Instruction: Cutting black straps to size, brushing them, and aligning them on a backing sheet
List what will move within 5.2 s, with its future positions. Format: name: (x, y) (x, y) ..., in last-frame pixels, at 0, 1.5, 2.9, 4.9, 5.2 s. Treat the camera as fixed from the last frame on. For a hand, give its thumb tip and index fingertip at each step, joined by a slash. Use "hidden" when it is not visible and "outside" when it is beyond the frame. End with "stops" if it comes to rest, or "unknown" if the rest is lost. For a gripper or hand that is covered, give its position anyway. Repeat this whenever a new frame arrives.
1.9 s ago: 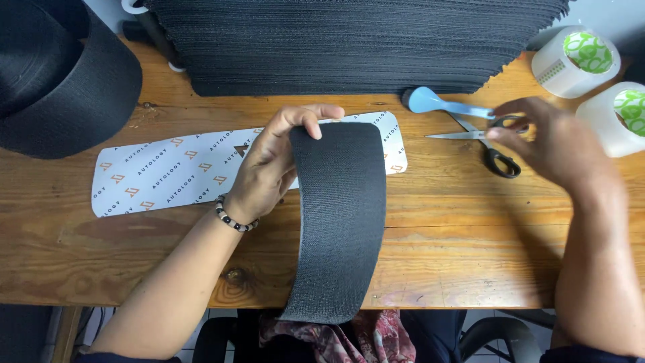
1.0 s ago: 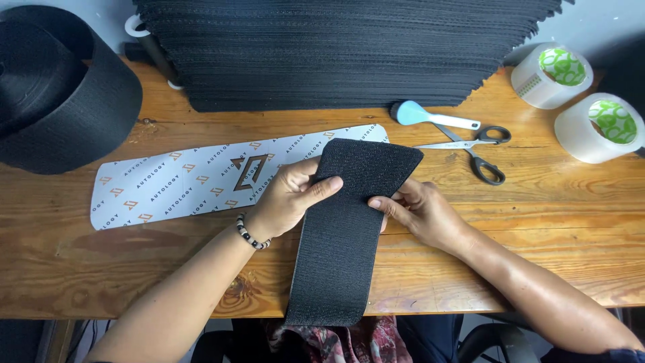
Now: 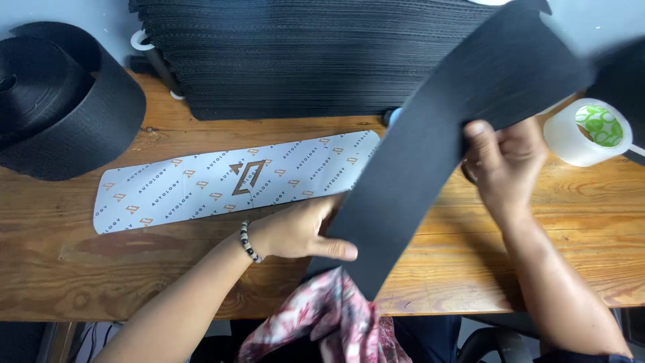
black strap piece: (428, 151) (503, 126) (434, 108) (329, 304) (332, 281)
pink floral cloth: (328, 321) (373, 353) (366, 332) stops
left hand: (358, 254)/(378, 198) outside/(386, 339) (263, 159)/(254, 161) (343, 243)/(364, 203) (348, 213)/(353, 194)
right hand: (474, 124)/(487, 130) (596, 84)/(619, 63) (615, 88)/(623, 104) unknown

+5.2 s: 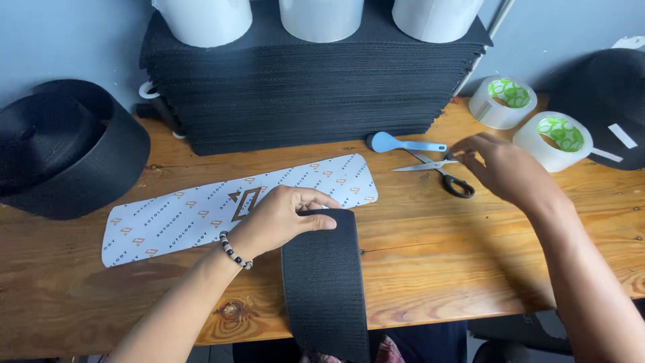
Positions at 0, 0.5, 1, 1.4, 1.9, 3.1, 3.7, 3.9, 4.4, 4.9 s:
black strap piece: (324, 292) (320, 272) (318, 272) (313, 263) (305, 263) (309, 252) stops
black-handled scissors: (437, 165) (436, 159) (439, 163) (443, 163) (455, 145) (349, 211) stops
left hand: (335, 227)/(339, 210) (323, 214)/(327, 204) (322, 208)/(324, 203) (321, 211)/(322, 209) (318, 208)/(321, 203) (313, 196)/(318, 192) (313, 193)/(318, 192) (312, 195)/(317, 195) stops
right hand: (465, 160)/(458, 153) (473, 156)/(454, 147) (470, 170)/(463, 158) (466, 179)/(464, 169) (483, 171)/(472, 160) (358, 253)/(372, 228) (359, 256)/(373, 228) (359, 256)/(375, 229) (360, 255)/(375, 226) (363, 252)/(377, 222)

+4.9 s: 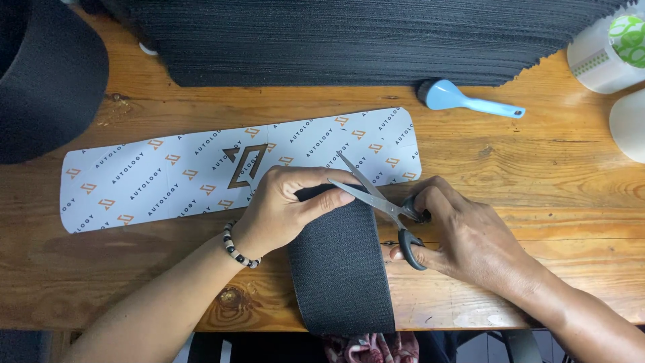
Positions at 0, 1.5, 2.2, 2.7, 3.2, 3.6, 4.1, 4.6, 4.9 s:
black strap piece: (341, 272) (343, 272) (344, 274) (346, 274) (355, 278) (384, 257) (370, 256) (382, 291) (355, 286)
black-handled scissors: (392, 210) (391, 209) (392, 210) (402, 205) (424, 208) (488, 181) (437, 194) (409, 206) (419, 189)
left hand: (350, 193)/(359, 182) (355, 193)/(357, 196) (356, 194)/(358, 197) (357, 195)/(366, 183) (374, 212)/(375, 179) (360, 212)/(359, 166) (362, 202)/(360, 186) (362, 215)/(371, 210) (351, 187)/(357, 166)
right hand: (396, 250)/(421, 215) (397, 249)/(417, 217) (397, 250)/(418, 219) (399, 239)/(419, 221) (384, 241)/(394, 207) (428, 202)/(454, 174) (410, 212)/(430, 183) (390, 229)/(404, 196) (399, 229)/(417, 195)

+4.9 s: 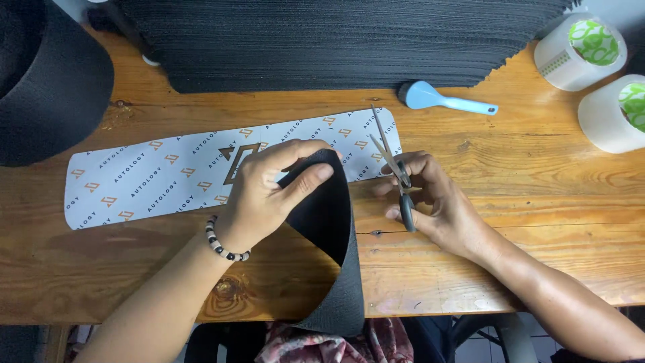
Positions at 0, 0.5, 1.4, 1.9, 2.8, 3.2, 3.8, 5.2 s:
black-handled scissors: (398, 175) (381, 182) (372, 186) (368, 182) (367, 182) (367, 182) (367, 182) (573, 110)
left hand: (331, 167)/(336, 149) (322, 177)/(333, 156) (330, 180)/(341, 171) (332, 187)/(341, 174) (331, 188)/(338, 177) (332, 188)/(339, 176) (331, 189)/(338, 176) (319, 166)/(329, 165)
right hand: (381, 213)/(397, 181) (387, 226)/(407, 190) (382, 232)/(403, 198) (391, 228)/(408, 190) (393, 223)/(410, 185) (398, 218)/(411, 183) (396, 219)/(411, 185) (586, 95)/(590, 103)

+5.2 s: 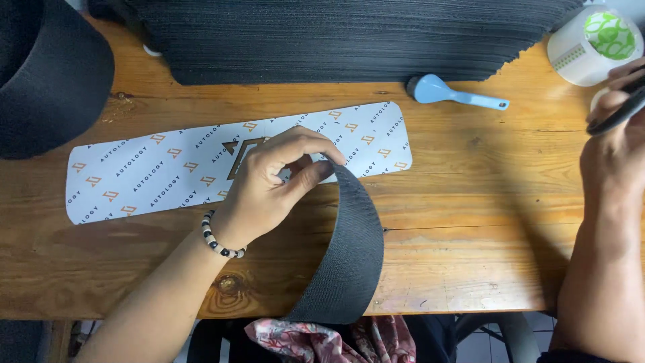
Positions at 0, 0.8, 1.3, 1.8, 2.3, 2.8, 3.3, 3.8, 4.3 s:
black strap piece: (351, 257) (344, 251) (340, 250) (349, 224) (425, 180) (399, 168) (364, 199) (218, 97) (224, 84)
black-handled scissors: (620, 111) (541, 111) (557, 132) stops
pink floral cloth: (338, 341) (338, 341) (338, 341) (338, 341) (335, 332) (342, 315) (351, 312) (341, 314) (353, 308)
left hand: (329, 164)/(340, 163) (333, 167)/(326, 138) (327, 160)/(316, 131) (320, 155)/(290, 88) (374, 275)/(371, 221) (352, 203)/(354, 190) (318, 171)/(324, 140) (133, 80)/(92, 26) (106, 77)/(54, 36)
right hand: (606, 91)/(609, 99) (544, 125)/(565, 116) (530, 110)/(526, 122) (359, 176)/(363, 160) (476, 107)/(486, 101) (423, 165)/(456, 130) (378, 200)/(385, 170) (372, 207)/(376, 173) (437, 133)/(456, 138)

